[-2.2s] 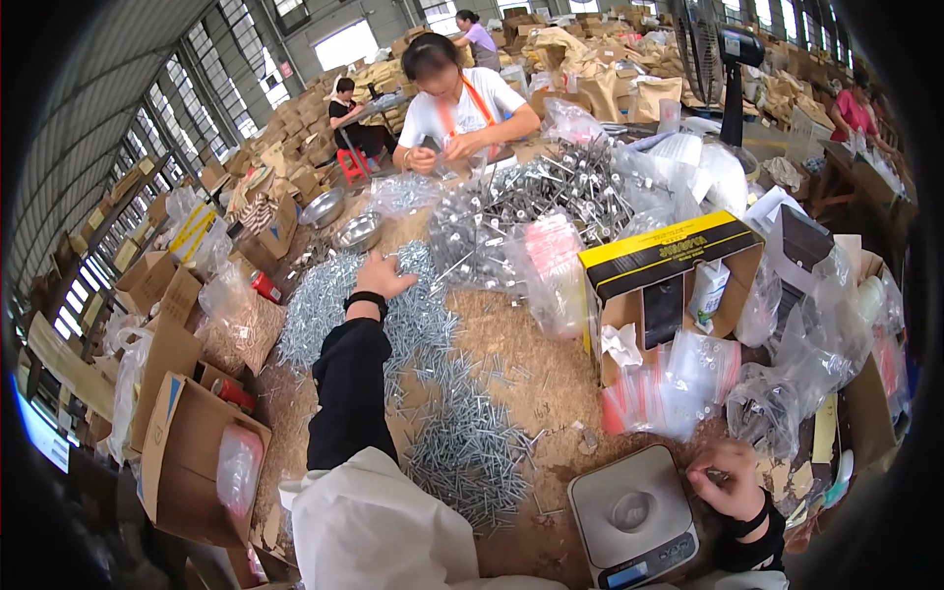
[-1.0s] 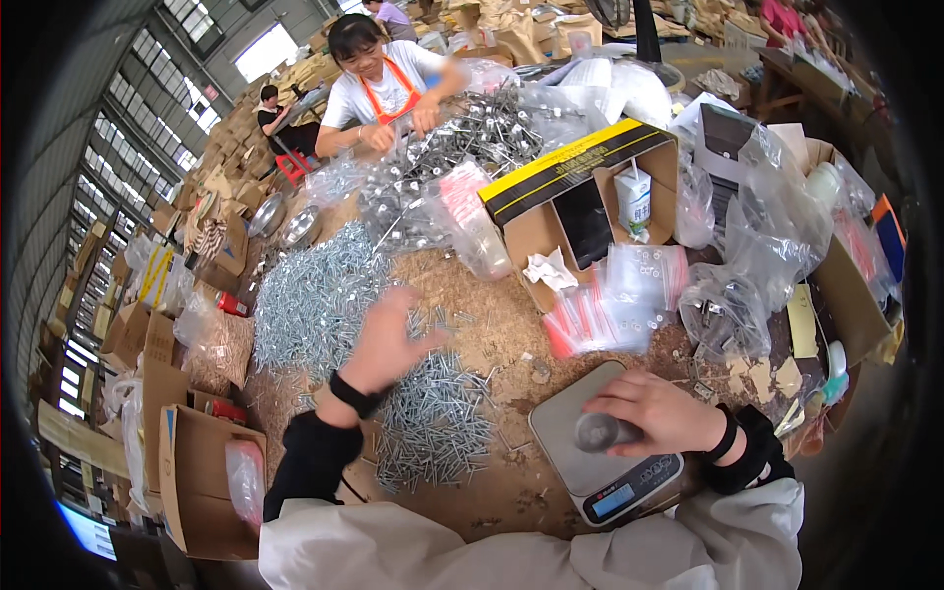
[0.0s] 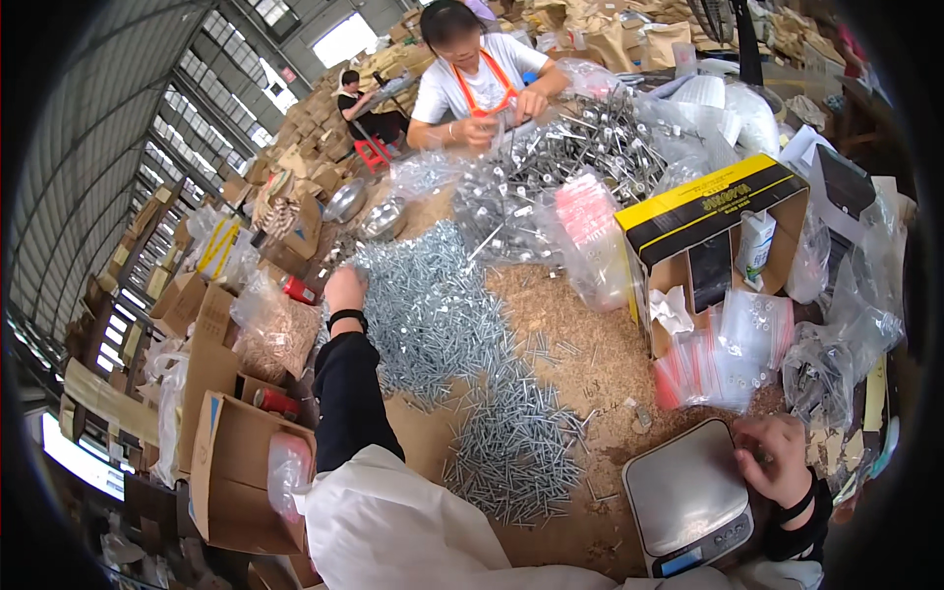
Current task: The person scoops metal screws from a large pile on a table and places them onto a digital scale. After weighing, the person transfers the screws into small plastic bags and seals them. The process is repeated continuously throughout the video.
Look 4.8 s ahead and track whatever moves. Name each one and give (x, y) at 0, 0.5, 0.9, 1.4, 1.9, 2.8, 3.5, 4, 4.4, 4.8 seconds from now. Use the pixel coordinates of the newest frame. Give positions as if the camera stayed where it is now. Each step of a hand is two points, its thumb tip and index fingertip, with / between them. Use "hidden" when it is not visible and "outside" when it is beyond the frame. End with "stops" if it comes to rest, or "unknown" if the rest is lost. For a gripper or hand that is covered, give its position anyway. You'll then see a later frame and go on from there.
small clear plastic cup: (462, 340) (371, 285) (386, 307) (397, 321) (408, 291) (444, 346) (468, 281) (509, 326) (514, 364) (528, 395)
left hand: (360, 277)/(350, 273) (376, 295)/(366, 287) (387, 321)/(374, 309) (398, 337)/(385, 323) (409, 301)/(401, 287) (451, 359)/(444, 337) (467, 295)/(461, 272) (505, 343)/(514, 315) (500, 384)/(513, 350) (526, 411)/(520, 385)
right hand: (736, 457)/(742, 424) (745, 456)/(753, 420) (742, 459)/(747, 431) (742, 464)/(745, 439) (740, 463)/(741, 446) (740, 486)/(742, 474) (733, 487)/(736, 480) (730, 503)/(733, 499) (726, 499)/(726, 495) (714, 490)/(708, 485)

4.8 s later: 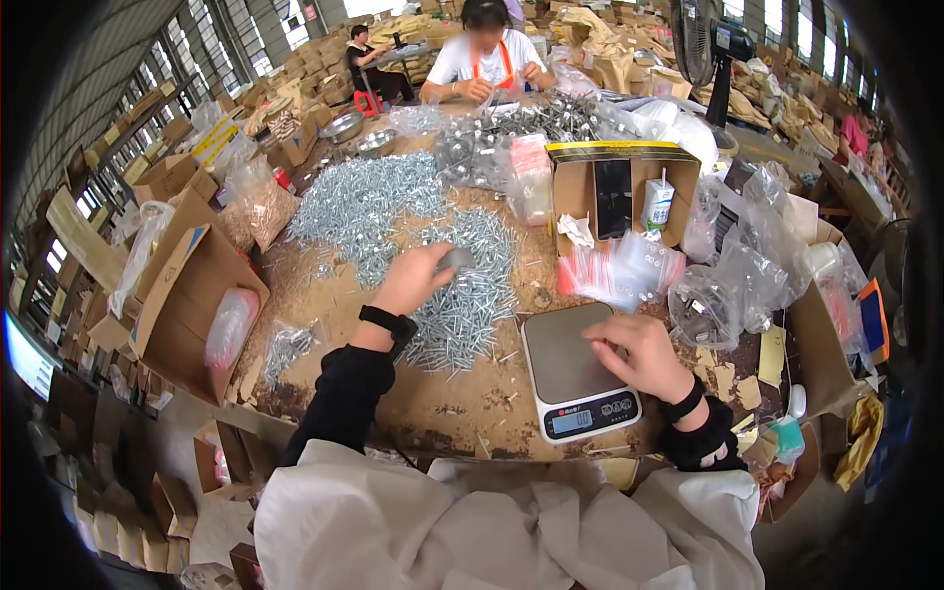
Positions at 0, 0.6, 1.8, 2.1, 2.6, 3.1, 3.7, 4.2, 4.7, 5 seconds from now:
small clear plastic cup: (456, 260) (574, 325) (582, 335) (582, 335) (582, 335) (587, 324) (580, 330) (584, 342) (574, 345) (574, 345)
handful of silver screws: hidden hidden hidden hidden hidden (462, 293) (472, 289) (571, 337) stops
left hand: (452, 272)/(452, 251) (533, 316)/(533, 293) (465, 293)/(457, 279) (467, 305)/(458, 286) (460, 309)/(458, 293) (462, 313)/(468, 296) (481, 294)/(483, 279) (576, 347)/(578, 325) (505, 298)/(503, 292) (521, 316)/(522, 302)
right hand: (598, 345)/(592, 339) (567, 353)/(569, 300) (578, 365)/(580, 311) (579, 365)/(581, 311) (579, 368)/(580, 310) (587, 356)/(582, 298) (577, 359)/(575, 314) (569, 372)/(570, 326) (636, 356)/(642, 332) (650, 376)/(656, 357)

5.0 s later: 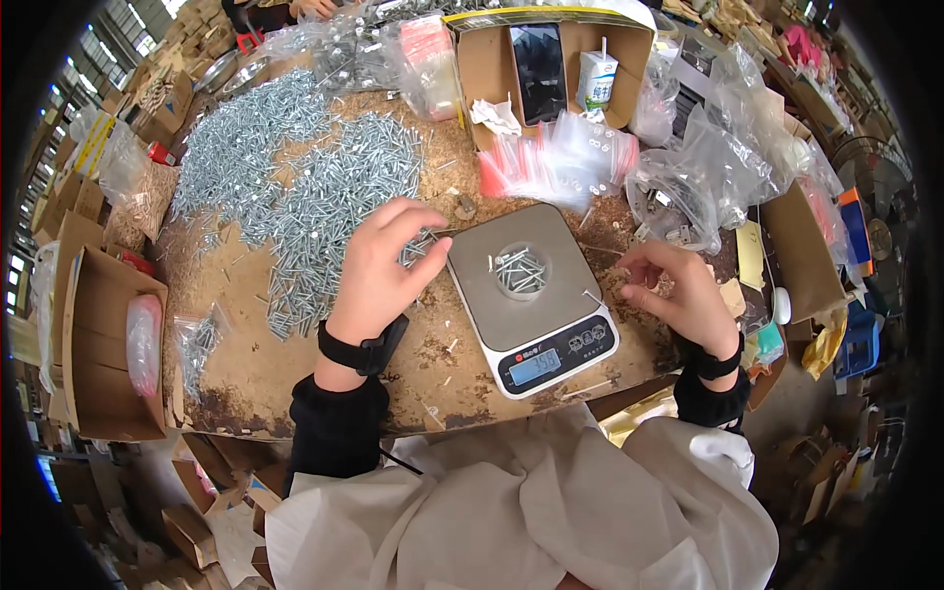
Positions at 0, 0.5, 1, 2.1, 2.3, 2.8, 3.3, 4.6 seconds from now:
small clear zip bag: hidden hidden hidden hidden (577, 150) (583, 156) (487, 316) (445, 345)
left hand: (441, 242)/(438, 222) (465, 271)/(463, 241) (479, 280)/(476, 257) (356, 201)/(347, 179) (326, 208)/(312, 187) (380, 226)/(381, 214) (501, 361)/(473, 281) (413, 335)/(414, 360)
right hand: (623, 294)/(626, 269) (611, 236)/(588, 209) (600, 269)/(602, 259) (617, 148)/(616, 143) (598, 167)/(588, 152) (600, 182)/(596, 177) (505, 276)/(525, 276) (641, 268)/(642, 249)

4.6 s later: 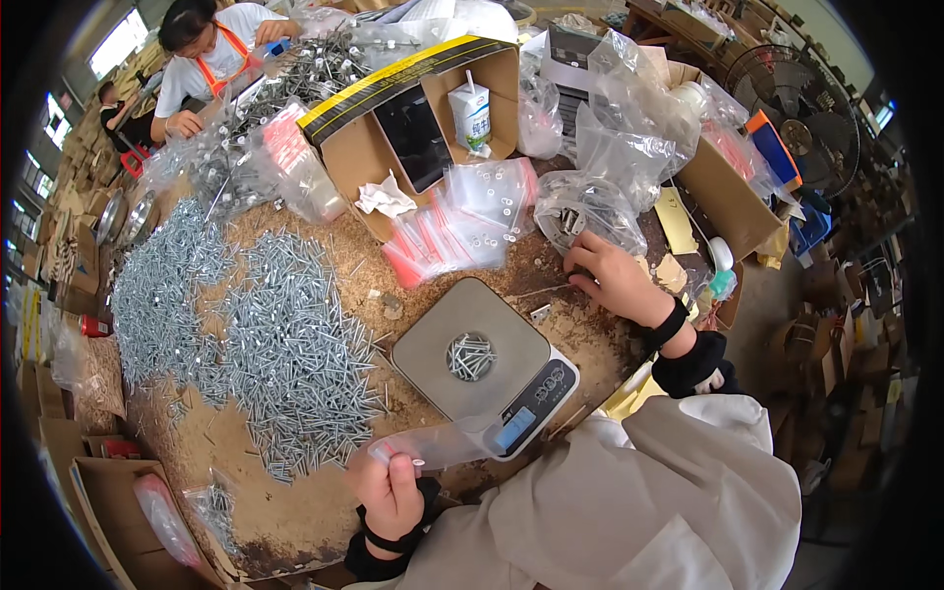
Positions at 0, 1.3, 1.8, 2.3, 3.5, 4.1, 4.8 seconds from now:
small clear zip bag: (431, 445) (436, 446) (420, 441) (402, 435) (386, 440) (389, 449) (400, 446)
small flat metal plates: hidden (613, 343) (621, 341) (629, 339) (499, 347) (477, 364) (477, 364)
left hand: (402, 451)/(411, 466) (406, 451)/(410, 464) (391, 448)/(397, 460) (367, 446)/(373, 450) (355, 465)/(370, 465) (356, 474)/(366, 468) (378, 466)/(384, 467)
right hand: (576, 285)/(570, 267) (613, 367)/(617, 348) (602, 379)/(611, 370) (596, 370)/(620, 379) (483, 275)/(474, 311) (640, 343)/(648, 319) (617, 278)/(628, 271)

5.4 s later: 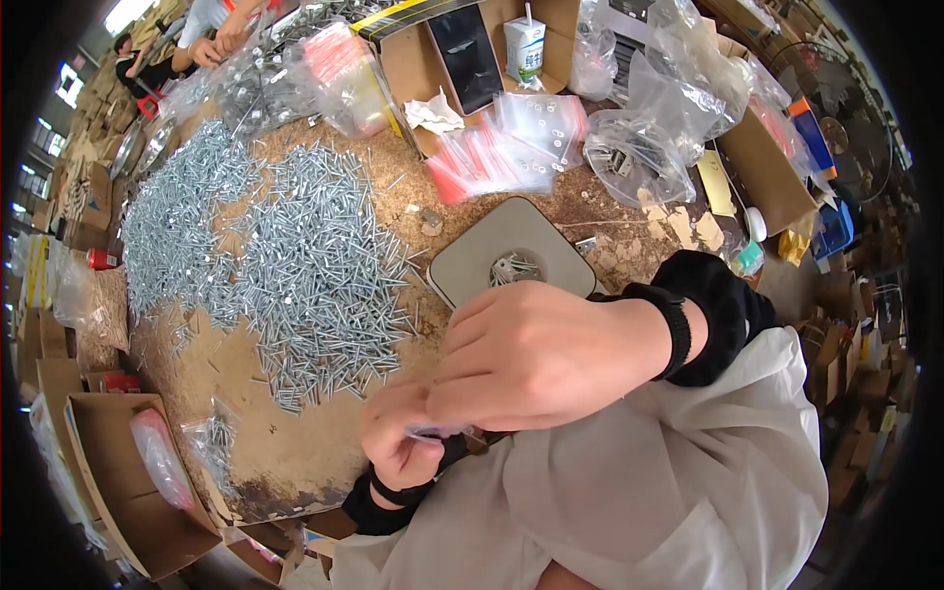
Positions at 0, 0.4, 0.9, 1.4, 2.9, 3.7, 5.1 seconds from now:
small clear plastic cup: (516, 271) (516, 271) (516, 271) (516, 271) (518, 289) (475, 397) (528, 289)
handful of silver screws: (512, 271) (512, 271) (512, 271) (512, 271) (514, 294) (468, 412) (484, 416)
small clear zip bag: (438, 432) (451, 398) (507, 420) (481, 422) (454, 391) (458, 415) (484, 419)
left hand: (461, 444)/(439, 413) (438, 398)/(426, 389) (502, 415)/(501, 403) (498, 442)/(484, 429) (497, 385)/(476, 353) (519, 416)/(501, 349) (516, 413)/(476, 313)
right hand: (472, 427)/(449, 408) (492, 397)/(483, 372) (496, 403)/(512, 378) (500, 433)/(464, 428) (541, 318)/(496, 228) (481, 436)/(414, 338) (509, 420)/(503, 401)

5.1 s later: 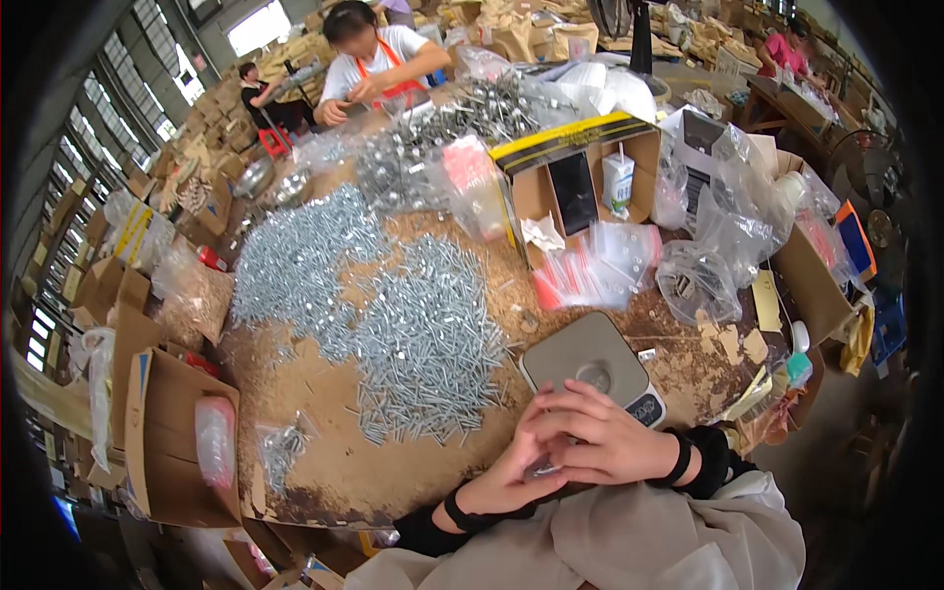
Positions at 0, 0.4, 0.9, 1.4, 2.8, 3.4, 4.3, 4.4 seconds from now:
handful of silver screws: (543, 466) (575, 452) (472, 446) (385, 431) (292, 449) stops
small clear zip bag: (543, 465) (574, 446) (595, 457) (365, 430) (291, 446) stops
left hand: (565, 477)/(553, 393) (565, 450)/(560, 443) (578, 466)/(576, 460) (318, 447)/(323, 445) outside outside/(625, 483) (405, 324)/(377, 296) (403, 328)/(380, 298)
right hand: (560, 478)/(558, 461) (580, 458)/(590, 450) (581, 469)/(585, 459) (629, 433)/(637, 427) (688, 404)/(694, 405) (688, 401)/(696, 401) (642, 402)/(629, 339) (637, 398)/(626, 336)

